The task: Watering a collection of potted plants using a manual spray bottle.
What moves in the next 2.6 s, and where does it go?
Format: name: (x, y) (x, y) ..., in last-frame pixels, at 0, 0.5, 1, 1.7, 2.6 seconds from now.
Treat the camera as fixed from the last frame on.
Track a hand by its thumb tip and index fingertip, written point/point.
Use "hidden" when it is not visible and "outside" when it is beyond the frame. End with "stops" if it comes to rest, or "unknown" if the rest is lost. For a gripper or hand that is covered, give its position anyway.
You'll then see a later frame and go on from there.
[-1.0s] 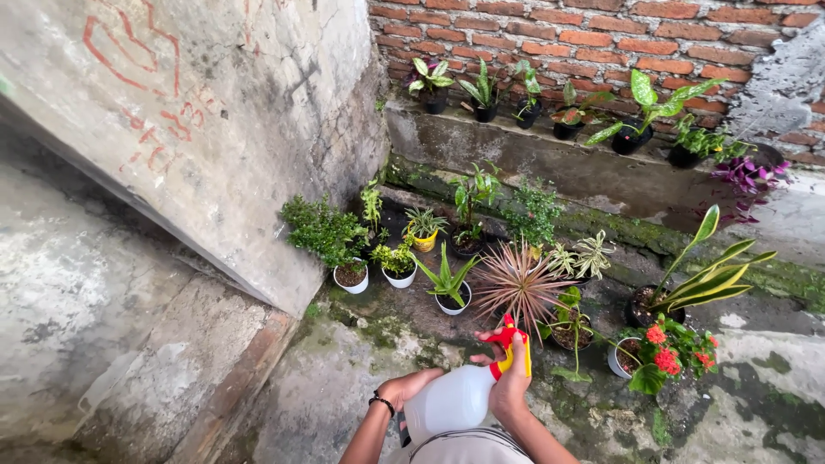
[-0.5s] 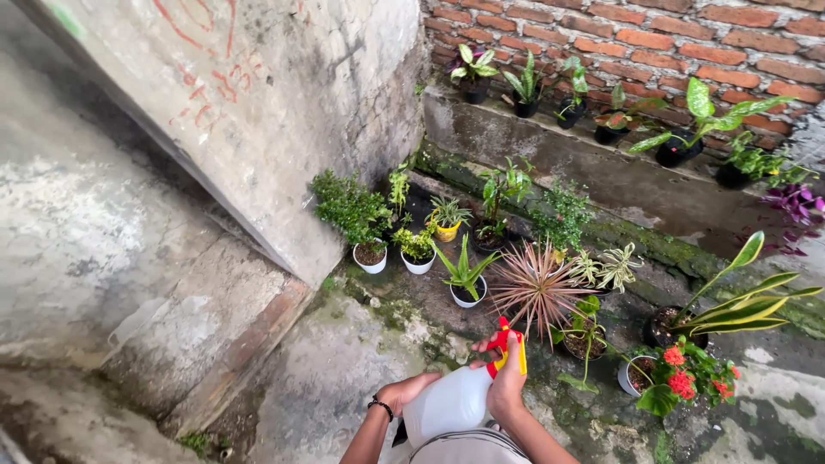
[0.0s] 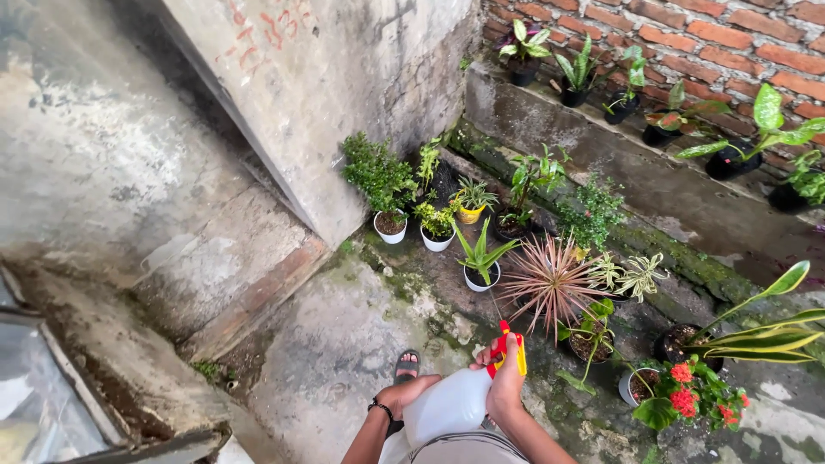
white spray bottle with red and yellow trigger: (455, 401) (443, 412) (409, 394) (435, 382) (452, 353)
left hand: (444, 378)/(431, 394) (429, 387)/(432, 410) (399, 374)/(395, 391) (426, 363)/(415, 386) (438, 326)/(454, 347)
right hand: (510, 333)/(493, 347) (494, 343)/(473, 341) (460, 332)/(443, 337) (483, 314)/(469, 316) (497, 275)/(480, 272)

